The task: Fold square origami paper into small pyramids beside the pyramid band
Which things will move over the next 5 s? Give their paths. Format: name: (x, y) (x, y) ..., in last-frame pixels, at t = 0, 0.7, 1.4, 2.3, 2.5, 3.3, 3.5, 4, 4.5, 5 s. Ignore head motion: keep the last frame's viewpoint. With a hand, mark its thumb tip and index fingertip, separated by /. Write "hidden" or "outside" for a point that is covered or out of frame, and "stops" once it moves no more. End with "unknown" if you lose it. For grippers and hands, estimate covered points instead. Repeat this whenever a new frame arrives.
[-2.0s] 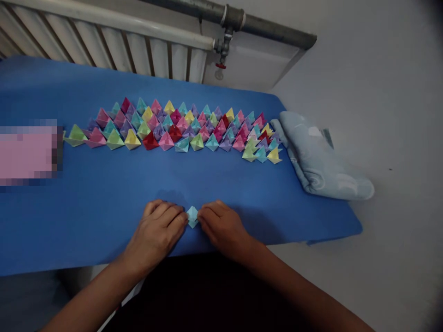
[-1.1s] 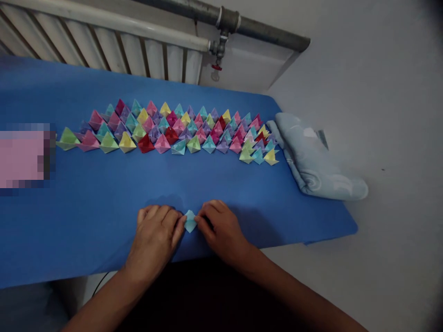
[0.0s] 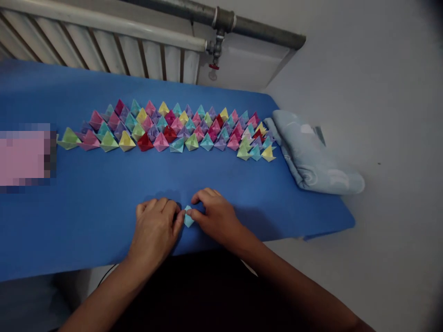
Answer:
light blue origami piece: (188, 217) (188, 217) (188, 217) (186, 219) (180, 208) (189, 211) (186, 214) (192, 206) (193, 214) (192, 211)
left hand: (183, 209)/(178, 215) (179, 208)/(177, 213) (179, 209)/(175, 214) (179, 218)/(182, 214) (181, 213)/(175, 207) (184, 212)/(181, 202) (190, 218)/(186, 208) (185, 209)/(190, 209) (186, 223)/(193, 218) (188, 217)/(191, 215)
right hand: (190, 209)/(192, 206) (189, 211)/(192, 205) (196, 212)/(196, 206) (204, 205)/(205, 200) (197, 215)/(197, 206) (190, 218)/(197, 213) (190, 220)/(194, 216) (197, 207)/(192, 211) (201, 218)/(197, 220) (200, 214)/(196, 216)

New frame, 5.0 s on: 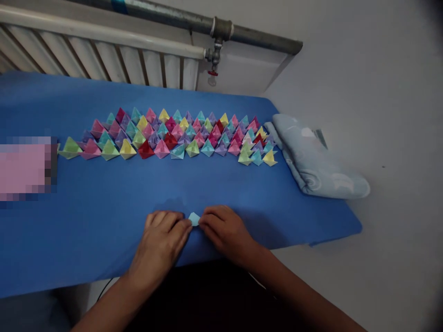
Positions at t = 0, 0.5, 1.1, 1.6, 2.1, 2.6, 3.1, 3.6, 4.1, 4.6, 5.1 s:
light blue origami piece: (194, 219) (194, 218) (194, 219) (193, 219) (192, 219) (191, 219) (191, 222) (193, 218) (191, 225) (194, 213) (198, 164)
left hand: (189, 227)/(193, 224) (190, 218)/(187, 225) (188, 217)/(185, 222) (186, 218)/(185, 221) (185, 228)/(192, 220) (179, 238)/(189, 225) (179, 238)/(188, 226) (179, 238)/(191, 225) (172, 225)/(176, 217) (192, 206)/(193, 198) (192, 155)/(193, 155)
right hand: (201, 223)/(197, 225) (200, 216)/(203, 222) (200, 214)/(203, 218) (199, 216)/(200, 216) (196, 215)/(198, 214) (196, 215)/(198, 213) (193, 218)/(198, 213) (204, 216)/(201, 215) (210, 218)/(207, 218) (206, 208)/(202, 203) (206, 161)/(205, 158)

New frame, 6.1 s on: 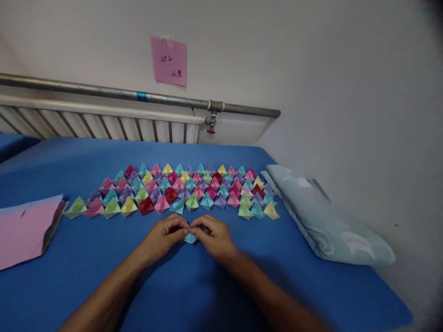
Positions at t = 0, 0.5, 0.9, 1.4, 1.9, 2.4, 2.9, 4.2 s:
light blue origami piece: (190, 236) (187, 235) (189, 233) (187, 231) (183, 229) (180, 237) (181, 242) (184, 245)
left hand: (189, 229)/(188, 234) (184, 226)/(183, 232) (178, 224)/(178, 225) (186, 229)/(183, 227) (181, 225)/(184, 217) (182, 230)/(186, 227) (183, 233)/(186, 234) (184, 239)/(188, 235)
right hand: (191, 229)/(189, 231) (194, 228)/(194, 231) (198, 228)/(198, 234) (195, 231)/(193, 237) (194, 237)/(192, 243) (189, 250)/(184, 255) (186, 244)/(181, 244) (192, 240)/(188, 233)

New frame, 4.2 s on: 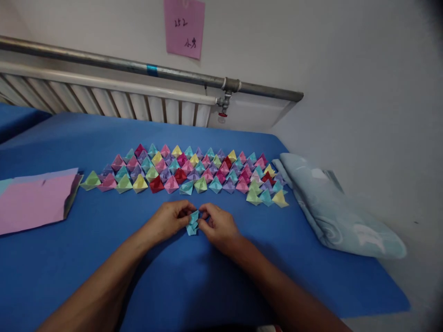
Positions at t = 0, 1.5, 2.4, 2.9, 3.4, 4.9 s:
left hand: (193, 217)/(197, 214) (188, 216)/(191, 214) (190, 211)/(198, 210) (194, 227)/(197, 222) (195, 221)/(195, 225) (195, 219)/(194, 222)

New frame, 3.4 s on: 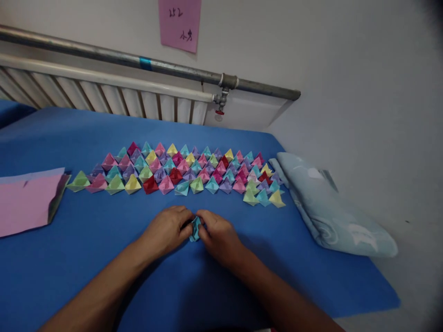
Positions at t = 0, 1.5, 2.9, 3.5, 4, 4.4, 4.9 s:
light blue origami piece: (195, 229) (196, 228) (196, 232) (195, 232) (194, 234) (201, 230) (239, 198)
right hand: (202, 225)/(193, 219) (202, 221)/(198, 220) (201, 228)/(199, 220) (210, 220)/(211, 219) (197, 246)/(197, 245) (208, 239)/(208, 243) (245, 205)/(241, 207)

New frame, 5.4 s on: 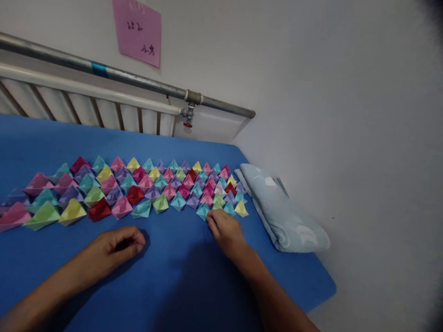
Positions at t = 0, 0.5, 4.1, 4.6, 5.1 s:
left hand: (146, 243)/(140, 252) (147, 245)/(140, 253) outside outside outside
right hand: (209, 217)/(205, 219) (202, 240)/(200, 243) unknown

